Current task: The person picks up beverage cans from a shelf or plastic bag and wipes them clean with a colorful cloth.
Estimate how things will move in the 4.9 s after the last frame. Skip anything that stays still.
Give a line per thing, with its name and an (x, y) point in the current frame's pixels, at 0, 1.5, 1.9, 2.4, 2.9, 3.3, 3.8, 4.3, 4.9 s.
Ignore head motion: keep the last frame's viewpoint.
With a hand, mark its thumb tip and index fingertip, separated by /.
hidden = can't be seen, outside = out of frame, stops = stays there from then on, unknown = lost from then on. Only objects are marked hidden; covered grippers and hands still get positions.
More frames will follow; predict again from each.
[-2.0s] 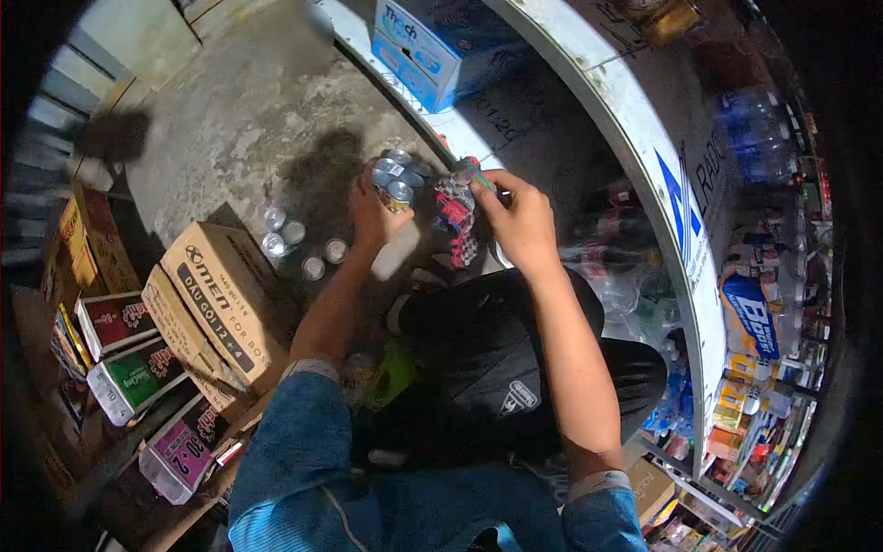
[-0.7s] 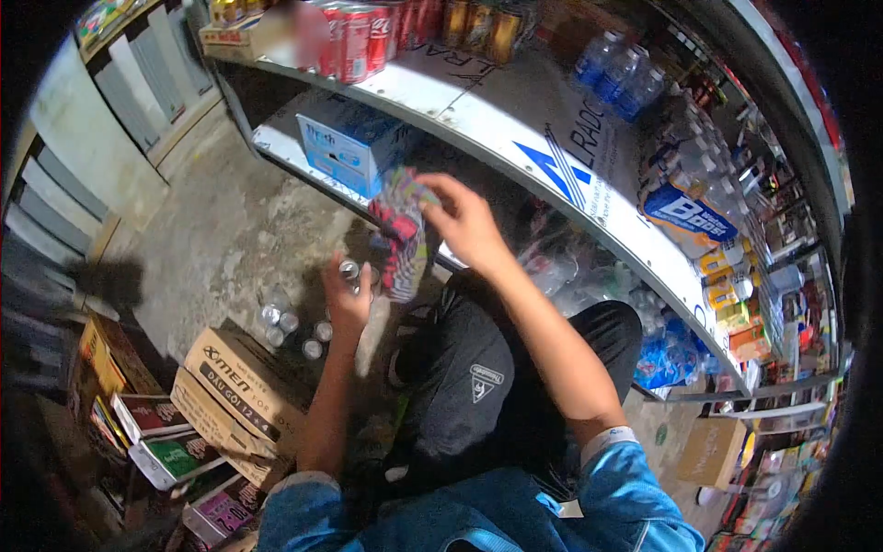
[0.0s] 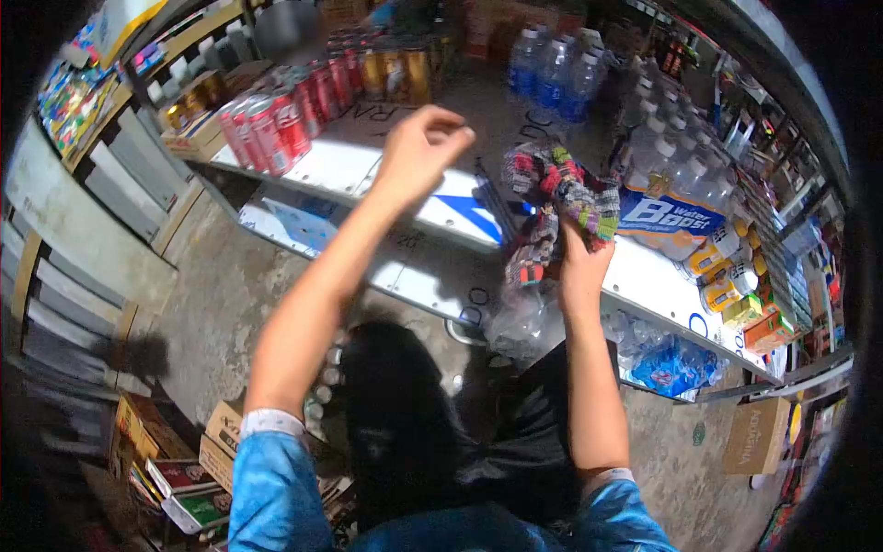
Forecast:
shrink-wrapped pack of gold cans: hidden (499, 182) (465, 196) (473, 191) (469, 181) (483, 183) (479, 180) (456, 177) (454, 174)
colorful patterned cloth: (555, 204) (530, 205) (473, 137) (426, 134) (508, 119) (435, 124) (464, 161) (476, 209) (466, 206)
left hand: (469, 134)/(460, 124) (478, 185)/(474, 145) (508, 241)/(414, 169) (503, 245)/(419, 177) (505, 227)/(415, 159) (475, 232)/(415, 135) (432, 211)/(406, 141) (416, 204)/(425, 144) (428, 207)/(427, 148)
right hand: (560, 216)/(574, 199) (518, 241)/(566, 204) (471, 173)/(493, 130) (440, 184)/(431, 139) (503, 123)/(495, 100) (447, 194)/(433, 147) (455, 195)/(484, 173) (485, 167)/(497, 155) (480, 156)/(486, 146)

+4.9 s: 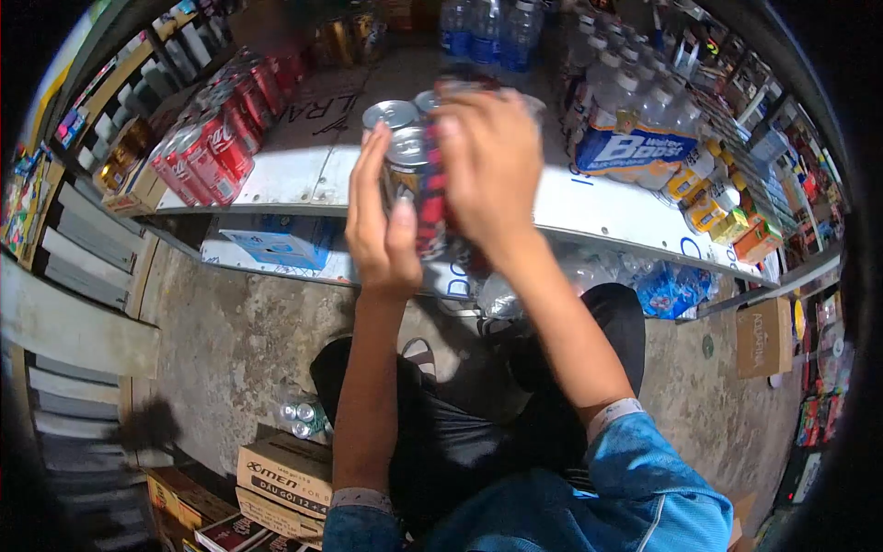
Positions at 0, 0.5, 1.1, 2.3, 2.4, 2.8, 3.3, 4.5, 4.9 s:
shrink-wrapped pack of gold cans: (421, 155) (450, 157) (452, 141) (463, 147) (463, 142) (462, 138) (450, 140) hidden hidden
colorful patterned cloth: (441, 186) (500, 190) (525, 164) (494, 85) (524, 150) (523, 136) (514, 76) (432, 161) (429, 172)
left hand: (402, 199)/(383, 133) (423, 190)/(382, 131) (378, 129)/(343, 106) (492, 195)/(401, 125) (495, 189)/(398, 129) (492, 182)/(394, 119) (474, 186)/(393, 107) (458, 215)/(421, 151) (469, 203)/(418, 135)
right hand: (445, 128)/(448, 117) (529, 118)/(522, 109) (569, 116)/(552, 108) (500, 105)/(474, 96) (524, 79)/(505, 73) (526, 79)/(508, 81) (497, 119)/(490, 98) (458, 118)/(458, 106) (423, 122)/(447, 87)

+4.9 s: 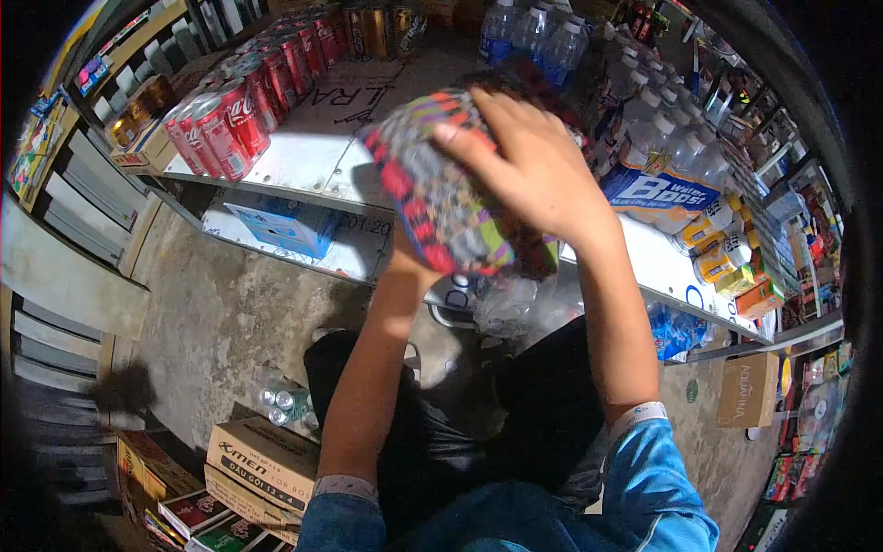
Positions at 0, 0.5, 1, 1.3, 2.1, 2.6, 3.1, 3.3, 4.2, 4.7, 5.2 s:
shrink-wrapped pack of gold cans: hidden (449, 159) (449, 158) (447, 157) (445, 165) (451, 154) (439, 178) (442, 183) (444, 155) (447, 165) (463, 167)
colorful patterned cloth: (455, 186) (513, 180) (500, 186) (497, 186) (496, 183) (492, 191) (457, 205) (478, 196) (477, 184) (494, 185) (510, 199)
left hand: (488, 222)/(448, 144) (478, 213)/(408, 120) (461, 196)/(433, 120) (461, 198)/(430, 120) (474, 221)/(445, 137) (456, 209)/(422, 129) (423, 197)/(387, 128) (423, 198)/(393, 129) unknown
right hand: (460, 134)/(487, 100) (498, 118)/(501, 96) (464, 123)/(473, 94) (461, 114)/(470, 91) (491, 125)/(478, 92) (499, 122)/(486, 103) (438, 143)/(437, 87) (431, 132)/(442, 86) (492, 122)/(488, 99) (523, 173)/(497, 131) (546, 147)/(532, 120)

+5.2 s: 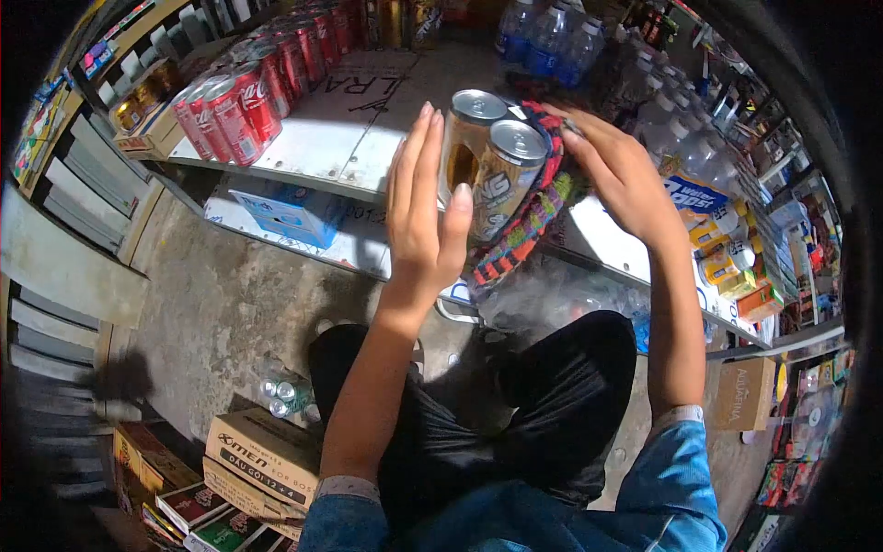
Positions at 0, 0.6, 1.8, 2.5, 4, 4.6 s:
shrink-wrapped pack of gold cans: (493, 159) (497, 161) (510, 158) (533, 156) (516, 143) (476, 120)
colorful patterned cloth: (535, 193) (546, 192) (551, 205) (563, 196) (545, 217) (509, 203)
left hand: (464, 189)/(438, 119) (492, 200)/(475, 129) (515, 209)/(494, 135) (550, 178)/(523, 108) (489, 195)/(496, 69) (508, 112)/(423, 74)
right hand: (574, 144)/(558, 117) (583, 152)/(561, 124) (574, 119)/(565, 110) (599, 157)/(587, 129) (583, 152)/(554, 122) (541, 165)/(501, 153)

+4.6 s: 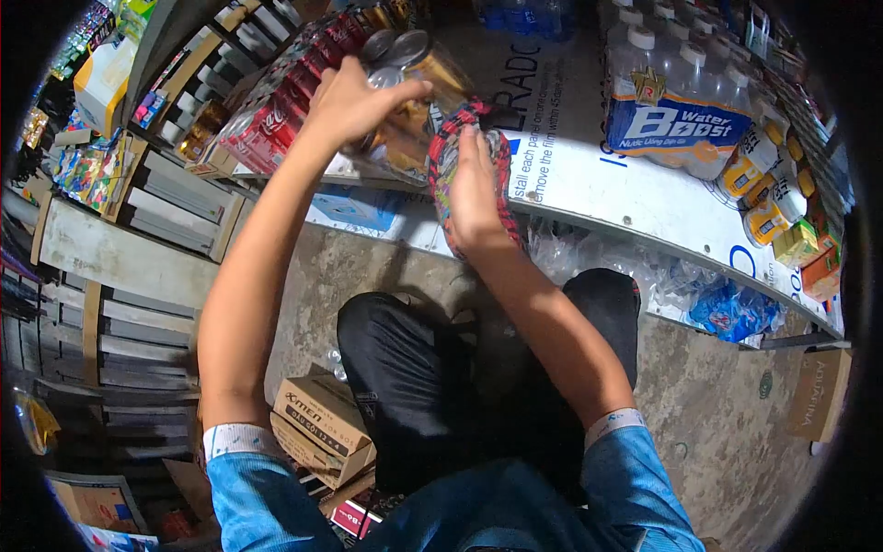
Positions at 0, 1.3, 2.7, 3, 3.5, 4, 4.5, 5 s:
shrink-wrapped pack of gold cans: (407, 103) (388, 129) (417, 119) (414, 99) (413, 103) (417, 90) (421, 86) (429, 86)
colorful patterned cloth: (462, 168) (538, 152) (471, 171) (467, 196) (447, 139) (459, 142) (453, 132) (429, 163)
left hand: (424, 88)/(363, 79) (313, 89)/(376, 44) (402, 115)/(392, 63) (387, 74)/(388, 46) (390, 55)/(399, 44) (374, 43)/(389, 38) (373, 49)/(384, 40) (380, 47)/(394, 45)
right hand: (475, 125)/(454, 123) (609, 107)/(578, 84) (486, 92)/(468, 86) (406, 92)/(421, 78) (396, 104)/(399, 86) (423, 54)/(431, 20) (436, 10)/outside (381, 106)/(357, 68)

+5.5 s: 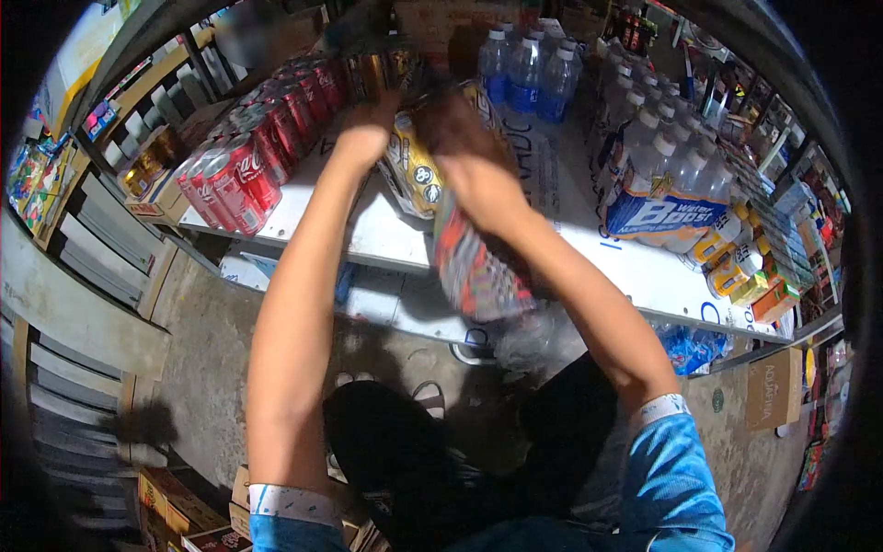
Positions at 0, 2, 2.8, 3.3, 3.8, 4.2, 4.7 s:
shrink-wrapped pack of gold cans: (430, 152) (406, 154) (413, 147) (415, 148) (419, 154) stops
colorful patterned cloth: (476, 248) (407, 253) (411, 273) (418, 251) (520, 117) (509, 188) (483, 219)
left hand: (392, 103)/(393, 100) (375, 123)/(363, 111) (395, 134)/(397, 116) stops
right hand: (445, 182)/(438, 158) (429, 158)/(449, 143) (447, 158)/(434, 165) (461, 121)/(451, 114) (535, 30)/(527, 12) (499, 171)/(516, 143) (446, 193)/(453, 186)

